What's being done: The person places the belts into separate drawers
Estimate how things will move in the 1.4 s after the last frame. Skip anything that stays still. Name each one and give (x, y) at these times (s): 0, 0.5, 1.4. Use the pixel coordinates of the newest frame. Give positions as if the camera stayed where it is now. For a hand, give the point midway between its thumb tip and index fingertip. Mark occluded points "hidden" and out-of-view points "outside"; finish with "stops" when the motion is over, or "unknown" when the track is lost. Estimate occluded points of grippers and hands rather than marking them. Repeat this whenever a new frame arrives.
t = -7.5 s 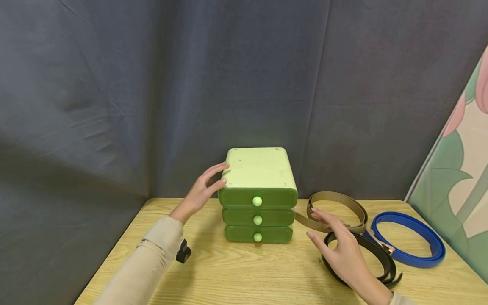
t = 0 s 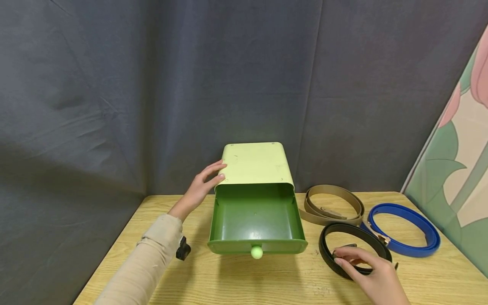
right hand: (341, 257) (351, 258) (359, 273)

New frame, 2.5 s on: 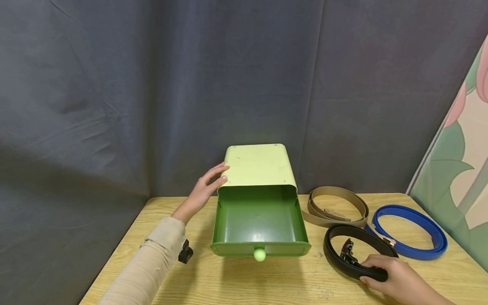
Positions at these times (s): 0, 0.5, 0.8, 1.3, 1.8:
coiled black belt: (359, 252) (359, 254) (358, 256) (356, 248) (359, 238)
right hand: (363, 278) (368, 279) (368, 279) (366, 273) (368, 265)

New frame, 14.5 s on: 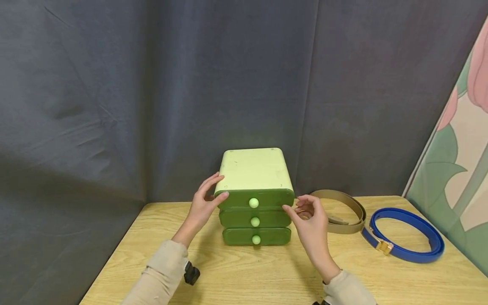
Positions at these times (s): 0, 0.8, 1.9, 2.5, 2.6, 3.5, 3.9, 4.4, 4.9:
green drawer with round knob: (255, 219) (255, 219) (255, 218) (255, 222) (255, 223) (256, 230) (256, 234) (257, 239) (257, 243)
right hand: (295, 203) (263, 222) (258, 222) (258, 227) (258, 228) (261, 241) (260, 246) (261, 254) (262, 262)

